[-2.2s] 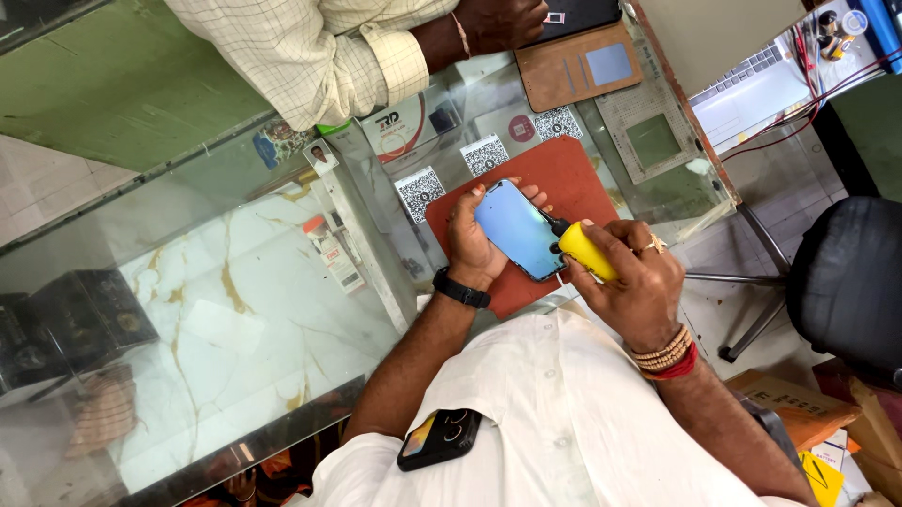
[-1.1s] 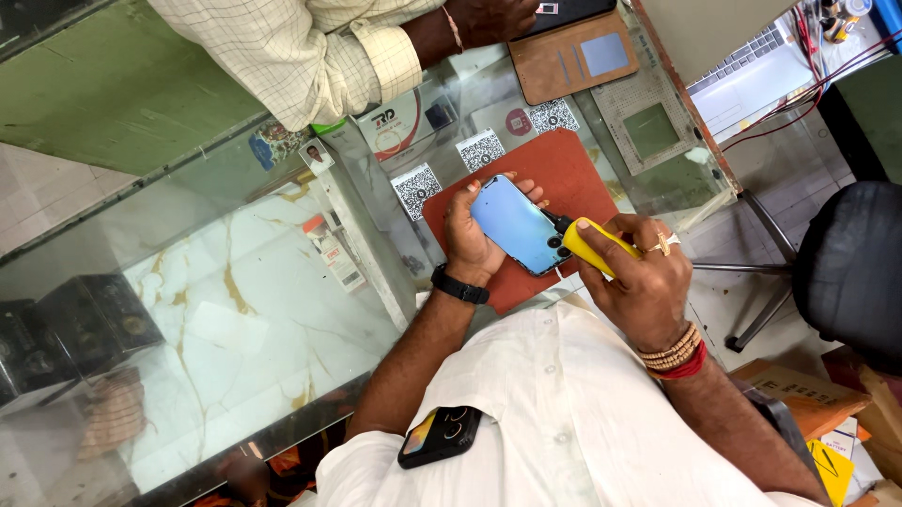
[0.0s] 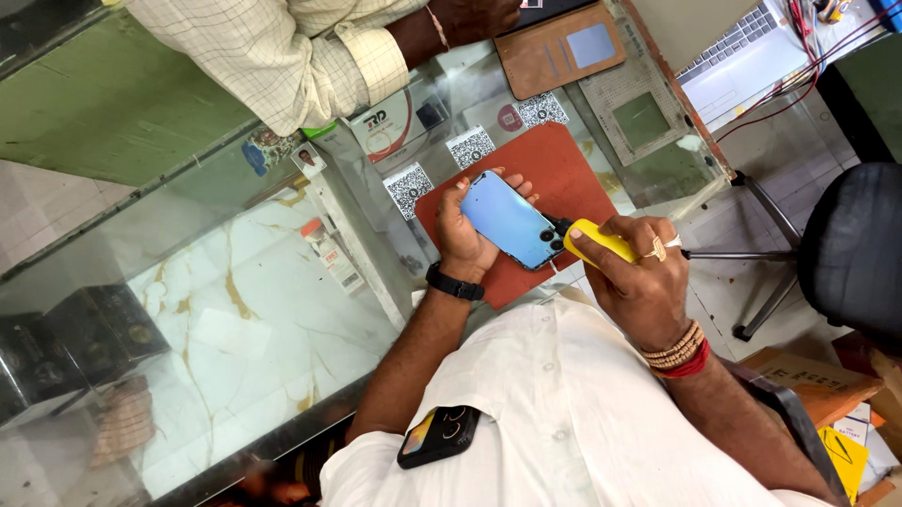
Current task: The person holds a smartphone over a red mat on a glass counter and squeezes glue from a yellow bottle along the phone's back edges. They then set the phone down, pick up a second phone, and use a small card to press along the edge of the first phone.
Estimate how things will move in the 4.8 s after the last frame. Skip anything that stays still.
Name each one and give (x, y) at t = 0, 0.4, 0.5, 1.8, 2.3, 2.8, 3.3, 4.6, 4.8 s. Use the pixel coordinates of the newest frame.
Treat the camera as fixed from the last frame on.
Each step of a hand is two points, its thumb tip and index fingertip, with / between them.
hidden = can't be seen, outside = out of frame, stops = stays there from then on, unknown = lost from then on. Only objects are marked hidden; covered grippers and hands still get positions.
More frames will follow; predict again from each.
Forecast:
light blue smartphone: (510, 221) (510, 220) (511, 220) (508, 219) (488, 210) (474, 208) (465, 209) (477, 238) (477, 238)
yellow glue bottle with black nozzle: (596, 242) (600, 244) (601, 245) (622, 269) (585, 252) (529, 191) (497, 142) (506, 153) (507, 154)
left hand: (461, 182)/(501, 170) (461, 182)/(501, 169) (460, 181)/(500, 169) (453, 181)/(492, 168) (421, 181)/(472, 154) (411, 153)/(452, 133) (385, 141)/(426, 124) (400, 328)/(391, 335) (399, 358)/(398, 357)
right hand: (589, 252)/(573, 234) (589, 253)/(576, 236) (590, 254)/(578, 238) (611, 276)/(601, 259) (570, 264)/(581, 231) (519, 205)/(521, 175) (471, 147)/(465, 123) unknown

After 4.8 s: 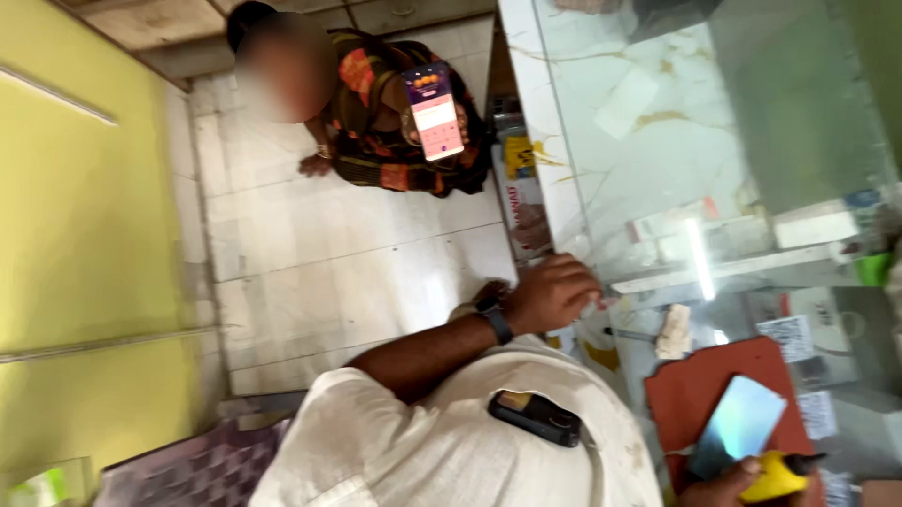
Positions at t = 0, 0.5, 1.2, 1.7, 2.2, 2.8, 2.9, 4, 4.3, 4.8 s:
light blue smartphone: (738, 430) (738, 430) (716, 447) (725, 440) (731, 438) (716, 433) (715, 433) (715, 432) (725, 437) (727, 437)
yellow glue bottle with black nozzle: (771, 476) outside (710, 506) outside (781, 498) (785, 491) (784, 491) (794, 494) (796, 503) outside
left hand: (601, 296)/(599, 293) (692, 392)/(712, 371) (712, 434)/(734, 417) (761, 415)/(763, 450) (769, 383)/(777, 455) (755, 382)/(759, 439) (754, 382)/(759, 439) (751, 380)/(755, 439) (763, 382)/(772, 450) (766, 383)/(772, 451)
right hand: (751, 462)/(803, 475) (721, 501)/outside (700, 493)/(737, 504) outside (752, 481)/(812, 492) (757, 473)/(815, 482) (756, 472)/(814, 481) (764, 476)/(820, 482) (769, 484)/(824, 491) (775, 495)/(830, 502)

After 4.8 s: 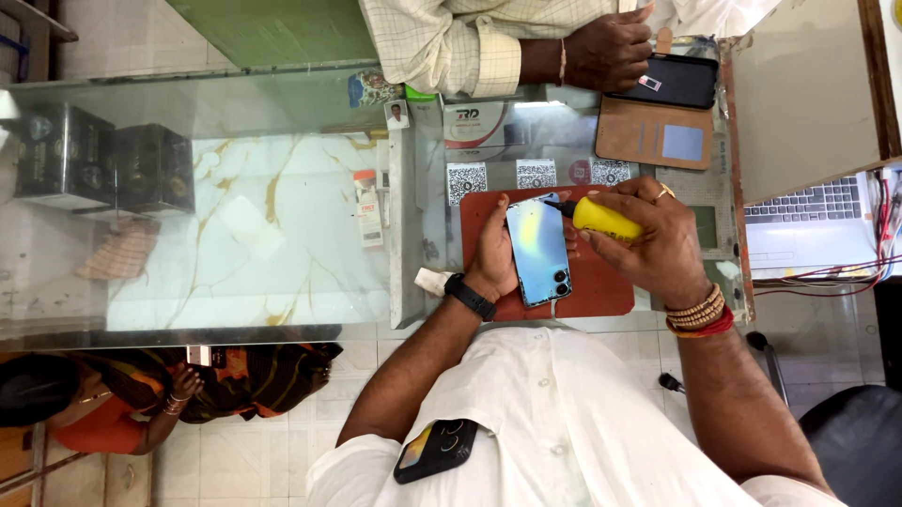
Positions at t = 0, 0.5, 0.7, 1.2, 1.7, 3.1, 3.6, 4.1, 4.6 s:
light blue smartphone: (538, 249) (537, 250) (537, 250) (529, 235) (531, 238) (533, 230) stops
yellow glue bottle with black nozzle: (603, 218) (618, 217) (623, 218) (566, 241) (557, 243) (560, 257) stops
left hand: (501, 192)/(565, 197) (500, 194)/(562, 200) (499, 194)/(562, 196) (482, 193)/(542, 179) (484, 194)/(541, 181) (485, 199)/(523, 185) (484, 200)/(518, 186) stops
right hand: (587, 233)/(594, 194) (601, 229)/(610, 192) (605, 229)/(614, 192) (552, 249)/(564, 215) (540, 248)/(552, 217) (542, 263)/(556, 230) stops

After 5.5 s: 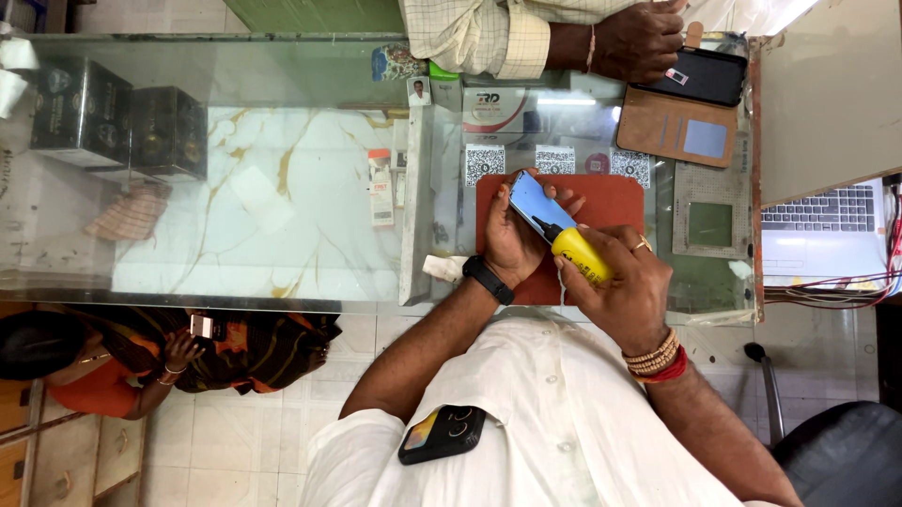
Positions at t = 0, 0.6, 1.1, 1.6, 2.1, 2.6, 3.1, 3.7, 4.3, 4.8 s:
yellow glue bottle with black nozzle: (579, 255) (580, 263) (580, 269) (582, 282) (591, 298) (597, 306) (609, 320) (623, 331) (624, 325) (625, 309)
left hand: (499, 186)/(534, 171) (496, 186)/(535, 172) (494, 188)/(534, 173) (493, 190)/(535, 174) (493, 191)/(534, 173) (492, 192)/(534, 176) (491, 193)/(534, 177) (490, 192)/(534, 175) (487, 177)/(538, 165) (498, 163)/(556, 161)
right hand: (562, 260)/(582, 228) (563, 266)/(582, 236) (563, 275)/(582, 246) (565, 286)/(582, 256) (574, 300)/(592, 271) (583, 311)/(601, 282) (594, 325)/(611, 296) (607, 333)/(625, 307) (604, 330)/(622, 298) (608, 320)/(619, 285)

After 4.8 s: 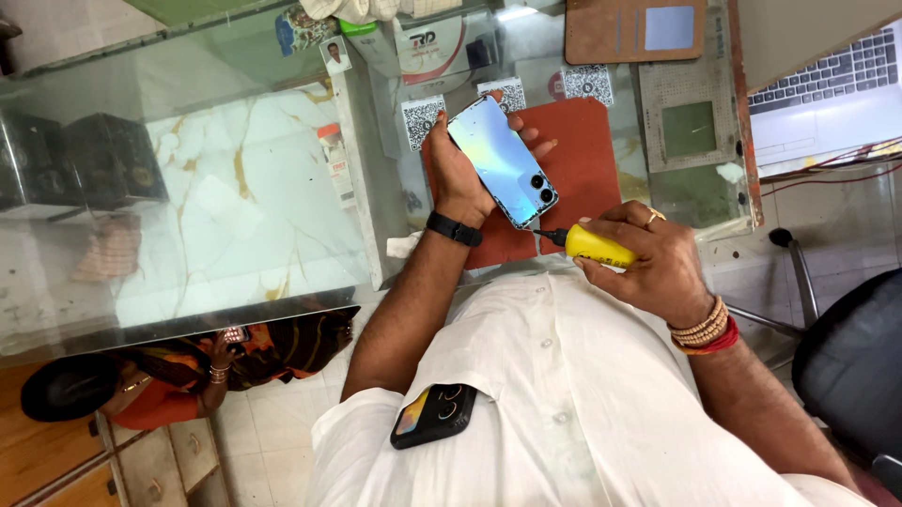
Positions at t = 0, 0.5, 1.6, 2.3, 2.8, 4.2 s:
yellow glue bottle with black nozzle: (598, 245) (604, 236) (624, 228) (644, 208) (559, 159) (549, 143)
left hand: (440, 113)/(502, 94) (441, 112)/(504, 96) (443, 114)/(504, 98) (445, 116)/(507, 100) (454, 113)/(518, 100) (463, 111)/(523, 96)
right hand: (582, 260)/(586, 222) (590, 252)/(591, 213) (609, 243)/(614, 204) (624, 220)/(636, 181) (542, 173)/(550, 125) (531, 160)/(538, 113)

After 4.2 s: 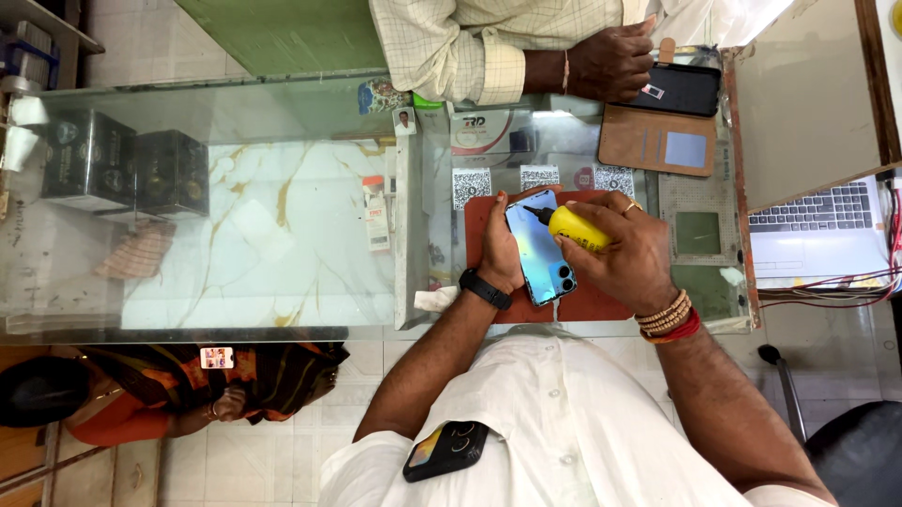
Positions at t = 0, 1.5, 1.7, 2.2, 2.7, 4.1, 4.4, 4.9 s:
yellow glue bottle with black nozzle: (578, 228) (597, 224) (601, 223) (612, 224) (565, 236) (570, 242) stops
left hand: (502, 190)/(556, 187) (500, 191)/(555, 189) (498, 192)/(556, 189) (494, 192)/(549, 188) (495, 192)/(539, 187) stops
right hand: (560, 240)/(572, 203) (578, 234)/(594, 197) (583, 231)/(599, 197) (589, 231)/(607, 199) (547, 244)/(561, 209) (553, 250)/(566, 215) stops

